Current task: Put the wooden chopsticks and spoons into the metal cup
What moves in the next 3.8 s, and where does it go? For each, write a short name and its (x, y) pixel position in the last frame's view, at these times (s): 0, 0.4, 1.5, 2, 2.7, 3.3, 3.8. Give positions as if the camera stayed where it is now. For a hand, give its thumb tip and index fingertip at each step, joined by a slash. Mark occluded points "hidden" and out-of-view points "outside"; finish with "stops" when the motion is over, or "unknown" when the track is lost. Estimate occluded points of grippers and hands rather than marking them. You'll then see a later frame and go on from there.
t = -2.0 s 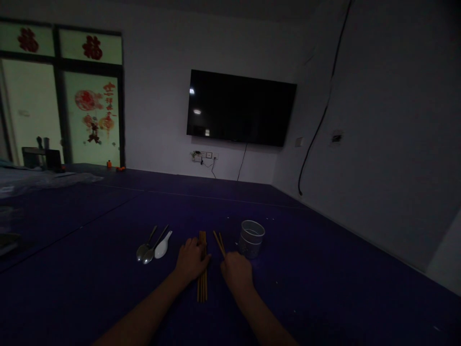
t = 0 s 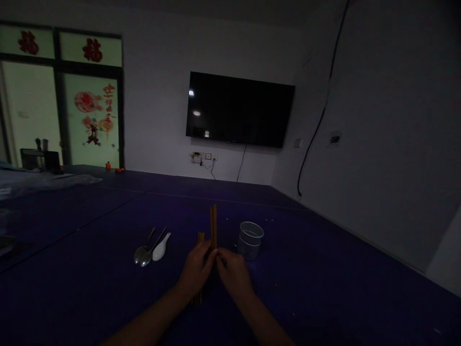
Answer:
pair of wooden chopsticks: (214, 240) (216, 240) (237, 251) (289, 234) (278, 228) (273, 229) (273, 229)
left hand: (216, 250)/(220, 244) (216, 255)/(219, 235) (218, 262)/(223, 241) (209, 250)/(213, 232) (210, 252)/(214, 239) stops
right hand: (218, 254)/(210, 258) (217, 258)/(210, 262) (229, 250)/(220, 251) (282, 229)/(275, 228) (268, 227)/(262, 231) (262, 229)/(259, 229) (264, 227)/(258, 236)

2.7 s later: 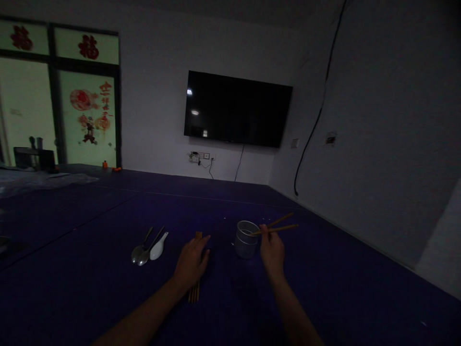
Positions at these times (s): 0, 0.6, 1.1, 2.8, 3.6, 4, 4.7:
pair of wooden chopsticks: (274, 227) (270, 228) (269, 228) (259, 227) (262, 229) stops
left hand: (207, 251)/(211, 238) (207, 252)/(211, 239) (206, 252)/(210, 239) (207, 254)/(211, 241) (201, 252)/(200, 245) (203, 257)/(198, 249) (201, 256)/(199, 254)
right hand: (264, 226)/(259, 230) (259, 228)/(256, 227) (260, 226)/(255, 235) (242, 234)/(248, 230) (240, 244)/(245, 235) (241, 233)/(271, 223) (211, 259)/(203, 260)

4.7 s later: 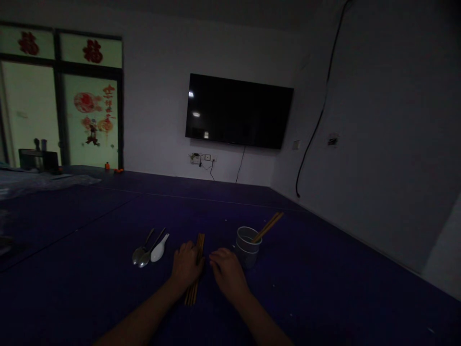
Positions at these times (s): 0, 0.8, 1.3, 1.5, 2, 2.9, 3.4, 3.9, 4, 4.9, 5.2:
pair of wooden chopsticks: (199, 269) (199, 268) (202, 266) (202, 266) (202, 266) (203, 266) (203, 265) (202, 266) (201, 266) (201, 264) (205, 257)
left hand: (202, 258)/(200, 256) (199, 257)/(199, 259) (204, 262)/(204, 265) (204, 262)/(204, 262) (204, 263)/(205, 260) (205, 262)/(206, 265) (203, 260)/(206, 260) (204, 262)/(205, 266) (203, 263)/(205, 266) (203, 261)/(205, 262) (207, 258)/(210, 257)
right hand: (213, 262)/(204, 262) (211, 270)/(203, 272) (212, 272)/(203, 273) (211, 271)/(202, 273) (211, 274)/(204, 273) (212, 273)/(204, 272) (210, 273)/(202, 274) (210, 273)/(203, 273) (210, 272)/(202, 273) (210, 271)/(201, 269) (216, 252)/(208, 249)

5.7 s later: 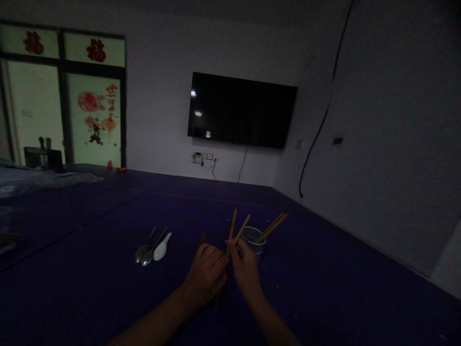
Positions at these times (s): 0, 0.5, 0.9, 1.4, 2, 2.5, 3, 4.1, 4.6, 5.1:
pair of wooden chopsticks: (230, 249) (236, 243) (233, 245) (232, 247) (293, 239) (275, 230) (272, 232) stops
left hand: (224, 266)/(232, 261) (226, 264)/(227, 247) (228, 268)/(232, 249) (226, 266)/(231, 253) (217, 256)/(219, 241) (210, 252)/(213, 242) (203, 249)/(204, 244) (205, 258)/(196, 262) (201, 257)/(195, 262) (199, 257)/(195, 262)
right hand: (229, 241)/(226, 250) (236, 241)/(229, 243) (230, 243)/(225, 245) (230, 244)/(224, 243) (287, 238)/(280, 234) (269, 229)/(266, 236) (265, 228)/(284, 227) (210, 268)/(209, 278) stops

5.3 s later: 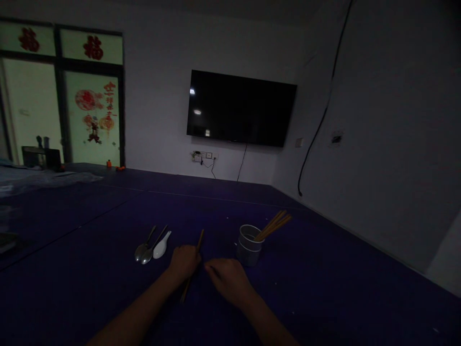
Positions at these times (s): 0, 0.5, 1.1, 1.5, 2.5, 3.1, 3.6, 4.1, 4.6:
pair of wooden chopsticks: (194, 262) (221, 253) (232, 247) (228, 245) (270, 231) (271, 230) (262, 226) stops
left hand: (197, 256)/(194, 260) (218, 257)/(217, 263) (221, 261)/(221, 259) (221, 260)/(218, 257) (220, 258)/(220, 250) (220, 259)/(221, 252) (220, 260)/(222, 254) (220, 260)/(221, 254) (205, 248)/(205, 246)
right hand: (208, 267)/(207, 277) (218, 249)/(215, 243) (229, 248)/(221, 244) (226, 245)/(221, 245) (259, 231)/(260, 243) (265, 227)/(288, 228) (262, 229)/(260, 244) (259, 230)/(260, 240) (257, 230)/(259, 239)

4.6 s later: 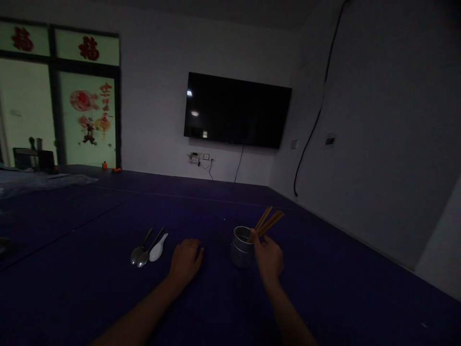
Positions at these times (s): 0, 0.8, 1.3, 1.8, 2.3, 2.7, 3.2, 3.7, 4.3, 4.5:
white soup spoon: (158, 249) (158, 247) (158, 246) (209, 241) (219, 248) (217, 250) (214, 253) (243, 231) (248, 238) (247, 238)
left hand: (201, 249)/(201, 248) (165, 240)/(167, 236) (165, 241)/(167, 237) (206, 248)/(216, 235) (215, 260)/(226, 247) (213, 256)/(218, 236) (203, 254)/(206, 255) (203, 250)/(206, 244) stops
right hand: (253, 231)/(255, 240) (225, 247)/(224, 247) (210, 266)/(210, 273) (219, 250)/(214, 243) (222, 249)/(215, 242) (216, 254)/(209, 255) (217, 251)/(214, 258) (250, 242)/(244, 233) (252, 232)/(244, 235) (248, 233)/(243, 237)

